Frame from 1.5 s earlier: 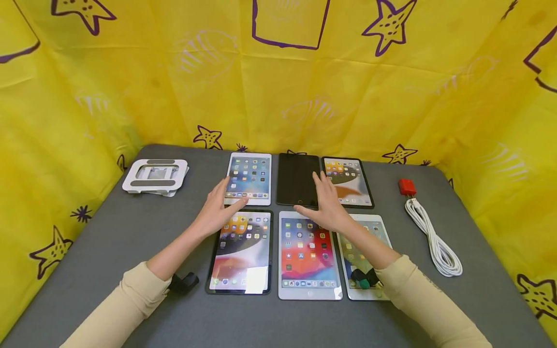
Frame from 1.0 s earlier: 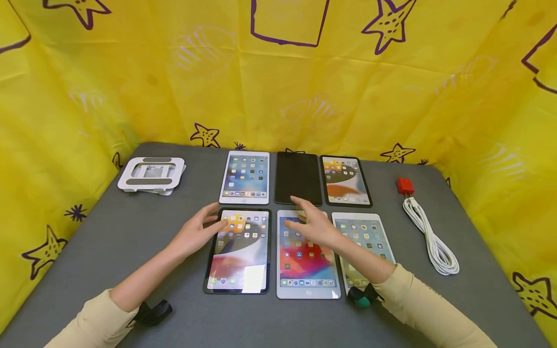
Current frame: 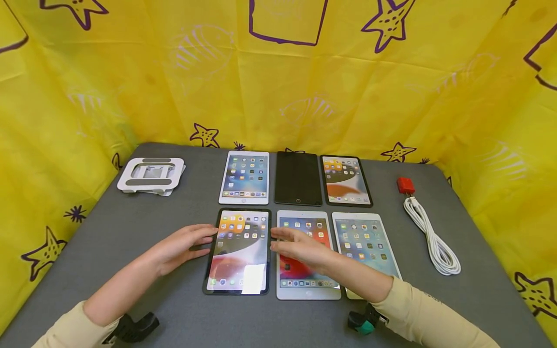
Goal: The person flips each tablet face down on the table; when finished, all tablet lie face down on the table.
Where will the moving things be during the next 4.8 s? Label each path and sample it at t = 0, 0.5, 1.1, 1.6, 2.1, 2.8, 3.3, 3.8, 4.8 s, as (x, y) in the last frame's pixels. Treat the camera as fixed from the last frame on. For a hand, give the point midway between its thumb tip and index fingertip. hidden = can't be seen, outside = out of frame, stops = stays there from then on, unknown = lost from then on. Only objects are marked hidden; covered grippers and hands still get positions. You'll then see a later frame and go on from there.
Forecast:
black-bezel tablet with silver back: (238, 250) (238, 250) (230, 244) (233, 241) (236, 240) (245, 239) (250, 237) (258, 237) (241, 248)
left hand: (213, 231) (211, 232) (206, 220) (214, 217) (226, 215) (239, 218) (255, 268) (262, 278) (267, 291)
right hand: (267, 240) (266, 240) (257, 242) (250, 244) (243, 209) (237, 190) (246, 191) (252, 191) (258, 212)

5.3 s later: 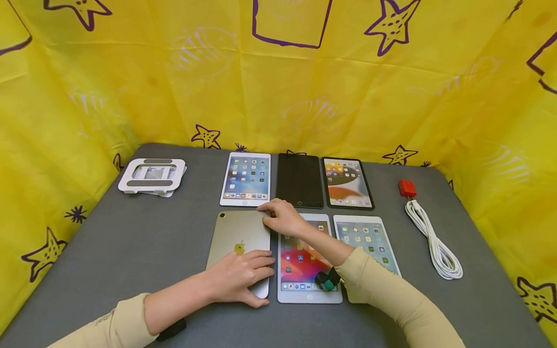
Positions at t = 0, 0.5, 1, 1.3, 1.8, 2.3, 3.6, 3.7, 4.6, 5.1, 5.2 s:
white tablet with red wallpaper and pale gold back: (307, 256) (307, 256) (307, 256) (307, 256) (307, 256) (307, 256) (300, 253) (298, 254) (293, 248) stops
left hand: (268, 291) (265, 293) (266, 294) (272, 282) (281, 241) (278, 241) (273, 233) (274, 233) (290, 224) stops
right hand: (257, 215) (257, 218) (257, 218) (268, 212) (318, 220) (331, 239) (317, 239) (314, 240) (295, 235) (292, 199) (288, 198)

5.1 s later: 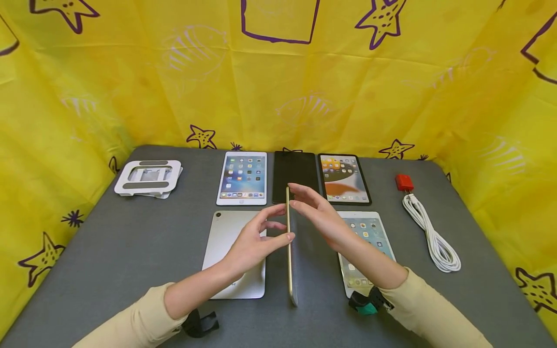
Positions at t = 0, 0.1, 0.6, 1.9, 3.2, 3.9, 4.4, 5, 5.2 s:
white tablet with red wallpaper and pale gold back: (291, 245) (291, 244) (293, 244) (308, 245) (303, 249) stops
left hand: (286, 222) (287, 222) (286, 228) (330, 292) (330, 292) (330, 292) (333, 296) (346, 252) (343, 248)
right hand: (286, 196) (283, 195) (285, 196) (316, 200) (320, 218) (319, 223) (325, 225) (372, 224) (382, 230)

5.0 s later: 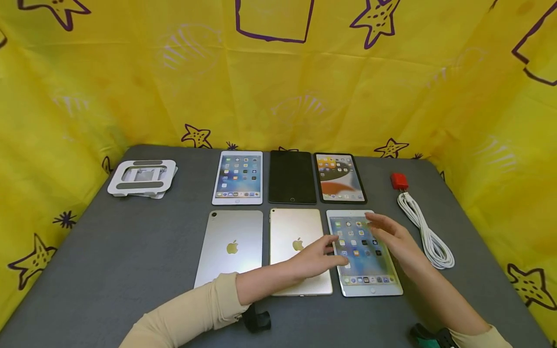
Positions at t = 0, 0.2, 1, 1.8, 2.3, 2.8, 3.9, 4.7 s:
white tablet with blue wallpaper and gold back: (362, 251) (362, 251) (363, 251) (348, 243) (351, 240) (358, 241) (360, 238) (370, 240)
left hand: (342, 250) (338, 246) (336, 243) (341, 225) (350, 223) (358, 223) (385, 275) (410, 288)
right hand: (367, 222) (378, 228) (379, 235) (354, 236) (348, 231) (351, 213) (349, 188) (365, 192)

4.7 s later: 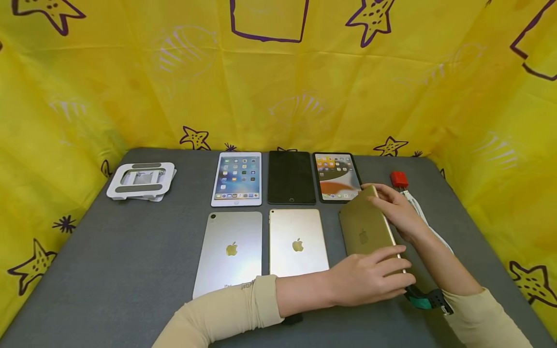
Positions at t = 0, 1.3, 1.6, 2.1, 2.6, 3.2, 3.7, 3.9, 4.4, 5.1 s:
white tablet with blue wallpaper and gold back: (369, 240) (364, 251) stops
left hand: (410, 288) (357, 289) (357, 290) (352, 290) (310, 223) (211, 174) (206, 182) (207, 183) (201, 183) (206, 174)
right hand: (364, 191) (372, 212) (372, 215) (364, 212) (319, 198) (270, 180) (253, 188) (252, 190) (250, 191) (245, 190)

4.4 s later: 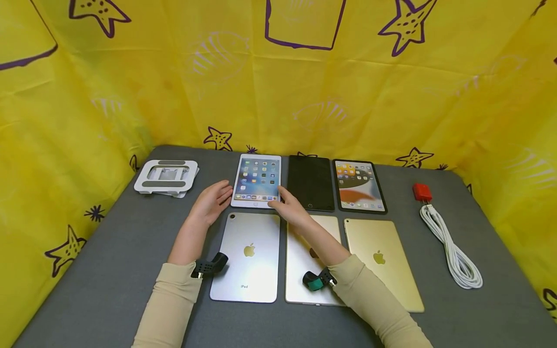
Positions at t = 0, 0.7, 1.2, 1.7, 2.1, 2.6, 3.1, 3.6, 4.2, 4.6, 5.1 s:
white tablet with blue wallpaper and gold back: (257, 181) (255, 174) (258, 169) (263, 170) (264, 169) (266, 170) (273, 170) (279, 172) (268, 178) (260, 180) (257, 181)
left hand: (222, 182) (229, 174) (239, 165) (253, 163) (258, 163) (259, 165) (265, 183) (262, 187) (248, 185) (238, 185) (236, 186)
right hand: (270, 194) (266, 192) (264, 189) (262, 184) (265, 153) (261, 154) (273, 156) (287, 164) (285, 179) (279, 184) (275, 186)

